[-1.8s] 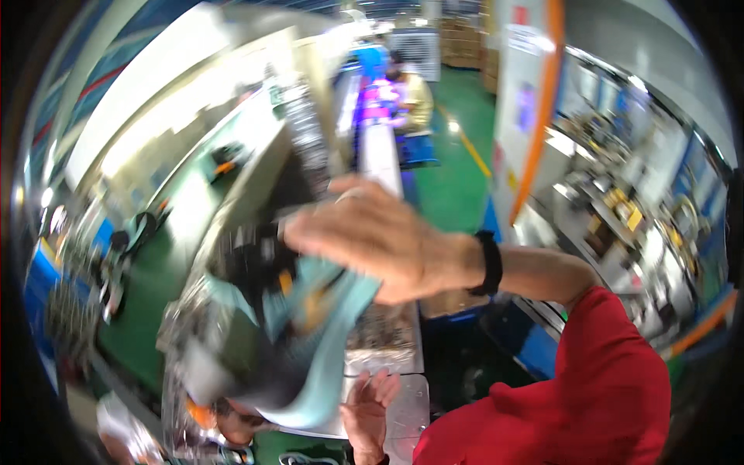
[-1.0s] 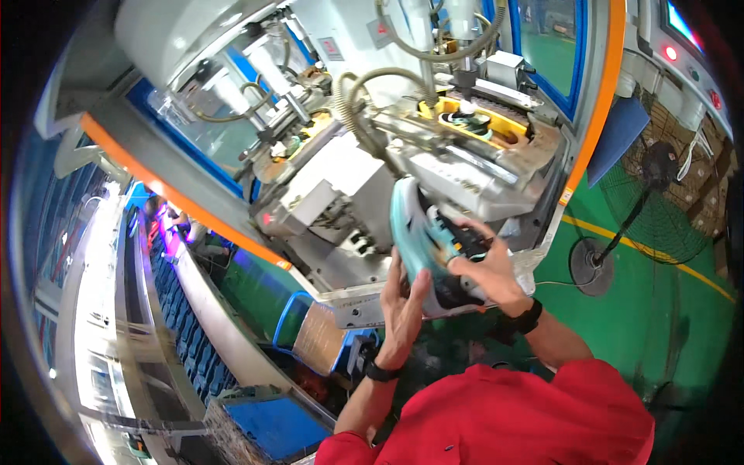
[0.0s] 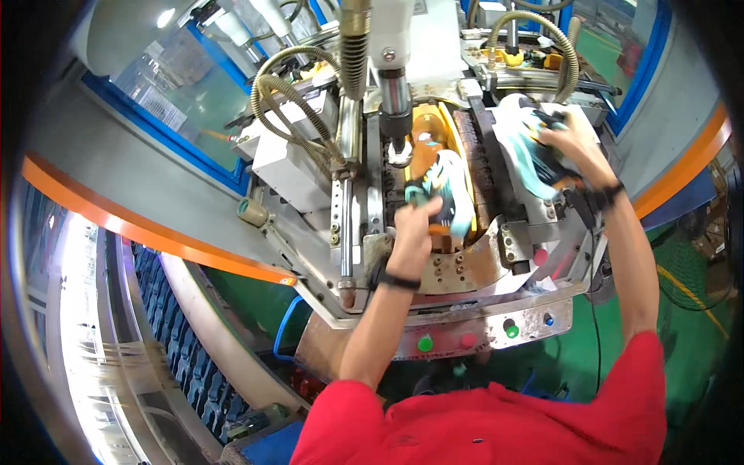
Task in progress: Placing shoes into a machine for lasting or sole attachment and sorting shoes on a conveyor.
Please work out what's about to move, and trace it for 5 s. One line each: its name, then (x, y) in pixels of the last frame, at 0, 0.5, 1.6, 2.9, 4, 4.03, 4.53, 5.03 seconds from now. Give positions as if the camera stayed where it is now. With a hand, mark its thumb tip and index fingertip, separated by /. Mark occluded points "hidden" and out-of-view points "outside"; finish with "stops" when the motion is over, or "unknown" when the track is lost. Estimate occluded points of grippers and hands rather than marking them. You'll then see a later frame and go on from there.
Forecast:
black and turquoise sneaker: (535, 145) (445, 159) hidden hidden hidden hidden hidden (545, 32)
black and turquoise sneaker: (446, 193) (311, 388) outside outside stops
black and turquoise sneaker: hidden hidden hidden hidden (642, 213) (645, 207) (628, 132) (493, 128)
black and turquoise sneaker: hidden hidden hidden hidden (546, 130) (546, 130) (511, 130) (439, 346)
left hand: (436, 200)/(434, 197) (334, 418)/(330, 411) outside outside (552, 156)/(532, 161) (543, 146)/(522, 151) (510, 135)/(502, 138) (439, 397)/(421, 382)
right hand: (544, 136)/(553, 121) (436, 147)/(449, 137) outside unknown

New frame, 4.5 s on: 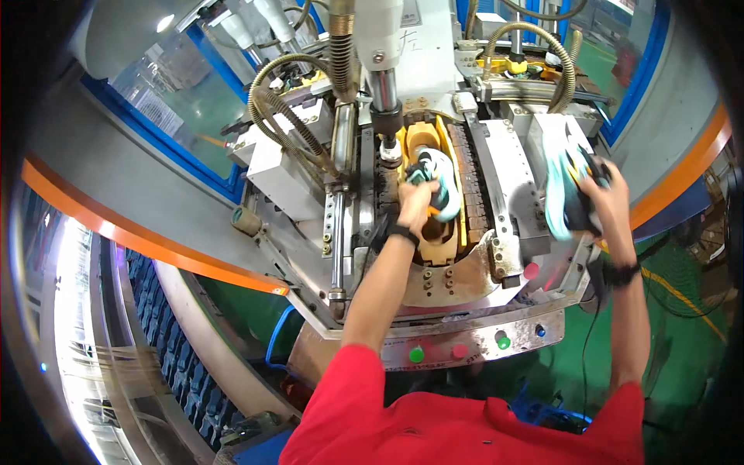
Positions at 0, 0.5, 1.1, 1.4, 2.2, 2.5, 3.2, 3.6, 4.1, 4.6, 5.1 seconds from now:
black and turquoise sneaker: (571, 180) (429, 173) (417, 206) (417, 206) hidden hidden hidden hidden hidden hidden hidden
black and turquoise sneaker: (434, 183) (317, 378) (368, 450) outside outside outside stops
black and turquoise sneaker: hidden hidden outside outside outside outside hidden outside (610, 237) (591, 163) (460, 167)
black and turquoise sneaker: hidden hidden hidden hidden hidden hidden hidden hidden (514, 164) (464, 173) (369, 358)
left hand: (438, 185)/(433, 186) (321, 414)/(314, 400) (374, 460)/(374, 452) outside outside outside outside outside/(326, 448) (519, 195)/(492, 188) (467, 178)/(459, 177) (366, 404)/(353, 379)
right hand: (584, 186)/(591, 168) (429, 161)/(441, 147) (403, 329)/(398, 329) (336, 341)/(330, 339) outside/(139, 464) outside unknown

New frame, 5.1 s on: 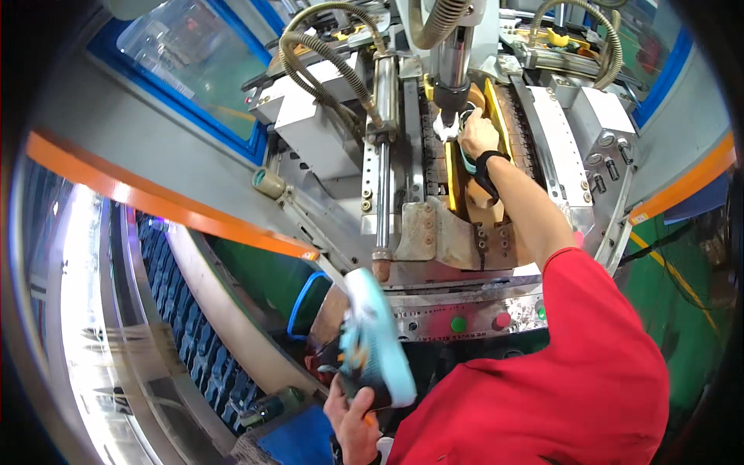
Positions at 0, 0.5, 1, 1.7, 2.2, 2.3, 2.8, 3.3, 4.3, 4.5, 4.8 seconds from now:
black and turquoise sneaker: (471, 139) (505, 151) (505, 151) (505, 151) hidden hidden hidden hidden hidden hidden hidden
black and turquoise sneaker: (372, 339) (364, 385) (376, 387) (393, 418) outside outside outside outside stops
black and turquoise sneaker: outside outside outside outside outside outside outside outside (511, 377) (601, 243) (630, 211)
black and turquoise sneaker: hidden hidden hidden hidden hidden hidden hidden hidden (502, 147) (502, 147) (478, 126)
left hand: (368, 387)/(356, 361) (361, 421)/(356, 411) (371, 415)/(369, 407) (405, 437)/(398, 429) outside outside outside outside (497, 385)/(471, 345) (515, 222)/(504, 217) (491, 138)/(453, 127)
right hand: (466, 127)/(479, 116) (443, 313)/(438, 306) (490, 79)/(506, 51) (499, 15)/outside (229, 308)/(201, 291) (167, 392)/(145, 389) outside unknown

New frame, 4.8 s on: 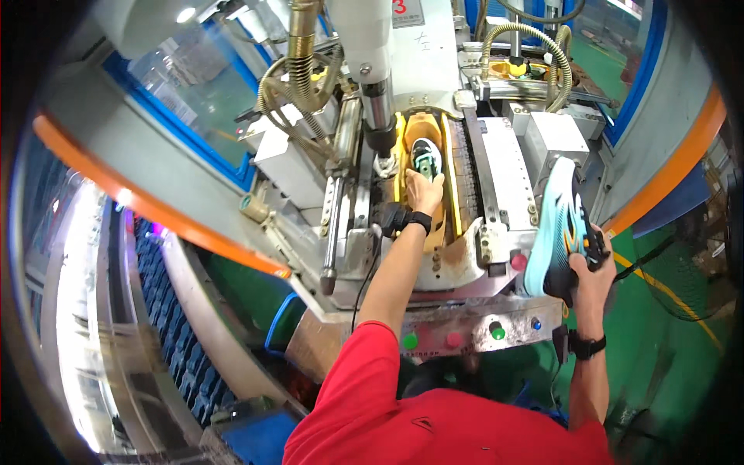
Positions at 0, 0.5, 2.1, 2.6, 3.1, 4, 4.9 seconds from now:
black and turquoise sneaker: (563, 232) (469, 151) (424, 165) (424, 165) hidden hidden hidden
black and turquoise sneaker: (425, 163) (410, 233) (334, 393) (325, 453) outside hidden hidden
black and turquoise sneaker: hidden hidden hidden hidden outside outside (346, 359)
left hand: (439, 173)/(404, 164) (399, 252)/(402, 246) (330, 410)/(335, 405) (345, 456)/(340, 450) outside outside (369, 394)/(339, 358)
right hand: (576, 253)/(589, 227) (472, 137)/(489, 122) (378, 27)/(389, 23) unknown

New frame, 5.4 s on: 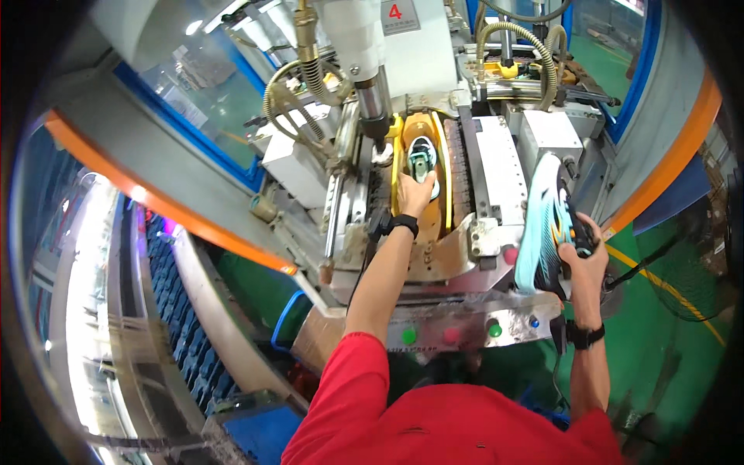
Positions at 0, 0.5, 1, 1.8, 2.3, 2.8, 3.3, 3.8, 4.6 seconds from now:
black and turquoise sneaker: (421, 163) (421, 204) (304, 383) outside outside outside outside stops
black and turquoise sneaker: (552, 227) (479, 146) (414, 171) (396, 219) hidden hidden hidden hidden hidden
black and turquoise sneaker: hidden hidden hidden outside outside outside outside (229, 450) (634, 171)
left hand: (433, 174)/(407, 175) (418, 218)/(418, 212) (307, 410)/(300, 400) outside outside outside outside outside/(240, 442) (509, 140)/(480, 143)
right hand: (565, 244)/(577, 217) (489, 133)/(504, 120) (422, 161)/(430, 145) (330, 322)/(327, 319) unknown

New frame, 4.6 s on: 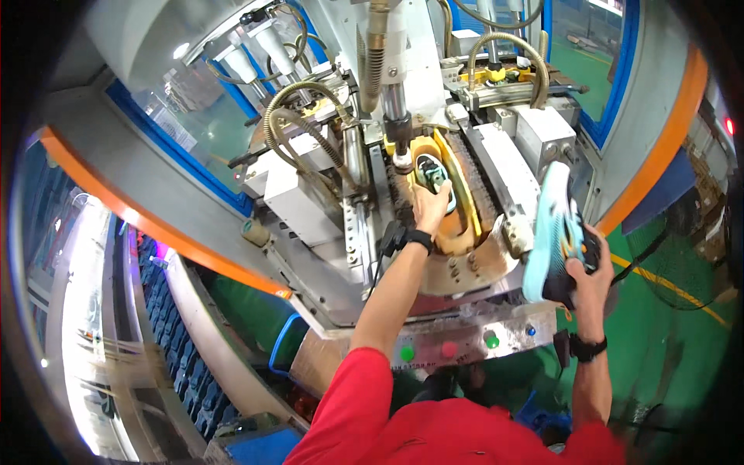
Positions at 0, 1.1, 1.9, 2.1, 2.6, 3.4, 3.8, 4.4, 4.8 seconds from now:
black and turquoise sneaker: (434, 180) (327, 428) outside outside outside hidden hidden hidden hidden
black and turquoise sneaker: hidden hidden hidden hidden hidden hidden hidden (548, 154) (475, 139)
black and turquoise sneaker: (558, 238) (376, 193) (364, 347) hidden hidden hidden hidden hidden hidden
black and turquoise sneaker: hidden hidden hidden hidden hidden hidden outside (591, 234) (640, 205)
left hand: (447, 184)/(420, 187) (342, 455)/(332, 446) outside outside outside outside outside (540, 227)/(504, 211) (490, 153)/(463, 148)
right hand: (571, 260)/(584, 229) (402, 201)/(404, 177) (263, 389)/(252, 386) outside unknown

